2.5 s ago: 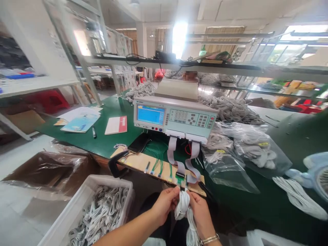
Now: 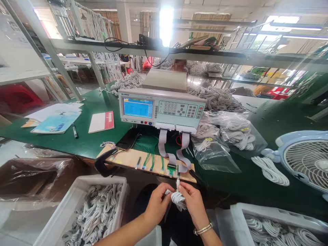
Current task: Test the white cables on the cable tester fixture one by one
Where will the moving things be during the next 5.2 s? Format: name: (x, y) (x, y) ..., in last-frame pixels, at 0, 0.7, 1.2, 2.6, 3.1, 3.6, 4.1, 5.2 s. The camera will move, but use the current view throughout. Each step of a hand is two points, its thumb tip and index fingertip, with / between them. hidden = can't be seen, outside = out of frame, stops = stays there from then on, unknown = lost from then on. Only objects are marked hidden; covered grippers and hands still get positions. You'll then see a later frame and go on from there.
coiled white cable: (178, 200) (178, 200) (178, 200) (172, 215) hidden hidden hidden hidden
coiled white cable: hidden hidden hidden hidden hidden outside (172, 204) (178, 215)
coiled white cable: hidden hidden hidden hidden hidden outside (222, 217) (191, 209)
left hand: (173, 193)/(175, 193) (171, 182)/(171, 185) (172, 181)/(170, 186) (174, 198)/(174, 198) unknown
right hand: (178, 186)/(176, 183) (179, 186)/(176, 181) (180, 188)/(177, 184) (173, 199)/(173, 208) outside outside (207, 220)/(208, 184) (183, 198)/(179, 191)

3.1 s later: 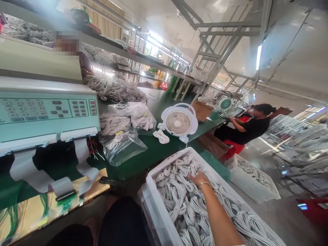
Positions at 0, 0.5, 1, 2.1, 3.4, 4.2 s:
coiled white cable: hidden (201, 167) outside (78, 245) (75, 223) (76, 221)
coiled white cable: hidden (193, 179) (106, 213) (97, 218) (102, 224) (100, 226)
right hand: (190, 171)/(195, 171) (194, 177)/(192, 171) (84, 238)/(93, 188) (82, 218)/(79, 212) (78, 211)/(76, 208) (78, 209)/(78, 204)

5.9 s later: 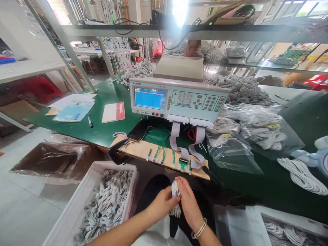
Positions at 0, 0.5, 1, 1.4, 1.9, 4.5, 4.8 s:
coiled white cable: (175, 199) (179, 214) (196, 205) (196, 203) (188, 198) hidden hidden
coiled white cable: hidden hidden hidden hidden hidden (193, 214) (174, 198)
coiled white cable: hidden hidden hidden hidden hidden outside (194, 241)
left hand: (180, 202)/(181, 191) (187, 188)/(188, 194) (183, 180)/(185, 181) (181, 177)/(179, 181) (185, 178)/(183, 181) (196, 208)/(196, 205) (182, 203)/(177, 191)
right hand: (180, 183)/(176, 180) (187, 209)/(182, 202) (192, 184)/(190, 180) (192, 182)/(190, 179) (195, 187)/(192, 185) outside/(204, 232) (190, 203)/(190, 217)

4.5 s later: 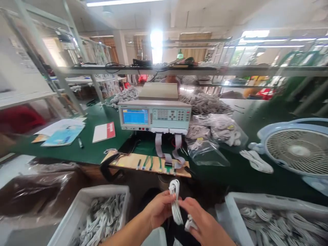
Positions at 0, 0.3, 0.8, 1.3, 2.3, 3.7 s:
coiled white cable: (176, 201) (161, 194) (165, 198) (169, 207) (175, 195) (178, 194)
coiled white cable: (191, 223) (177, 223) (178, 215) (182, 202) (182, 202) (181, 212)
left hand: (177, 194)/(178, 195) (168, 196)/(164, 189) (171, 201)/(170, 195) (169, 186)/(172, 188) (168, 176)/(167, 181) (167, 175)/(167, 180)
right hand: (188, 224)/(181, 208) (173, 193)/(174, 206) (169, 197)/(171, 196) (175, 194)/(176, 192) (175, 177)/(174, 177) (178, 180)/(177, 179)

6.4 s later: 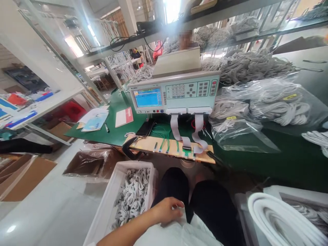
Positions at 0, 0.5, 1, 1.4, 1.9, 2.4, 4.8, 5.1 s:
coiled white cable: hidden hidden (210, 197) (191, 189) (187, 187) (199, 187) (189, 202) hidden
left hand: (182, 213)/(184, 207) (183, 211)/(185, 206) (186, 199)/(189, 196) (198, 191)/(196, 170) (187, 168)/(188, 172) (189, 169)/(189, 169) (184, 177)/(188, 178) unknown

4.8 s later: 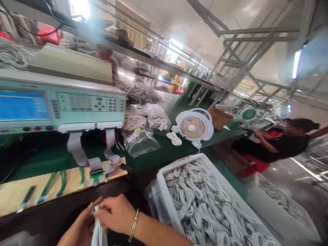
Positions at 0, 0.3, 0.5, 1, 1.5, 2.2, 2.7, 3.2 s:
coiled white cable: hidden (175, 174) (176, 174) (175, 183) (96, 228) (104, 203) (109, 196) (107, 197)
right hand: (99, 209)/(98, 211) (177, 170)/(177, 171) (184, 172)/(185, 173) (180, 183)/(184, 188) (113, 193)/(112, 197) (106, 186)/(105, 186) (106, 181)/(105, 180) (107, 181)/(106, 181)

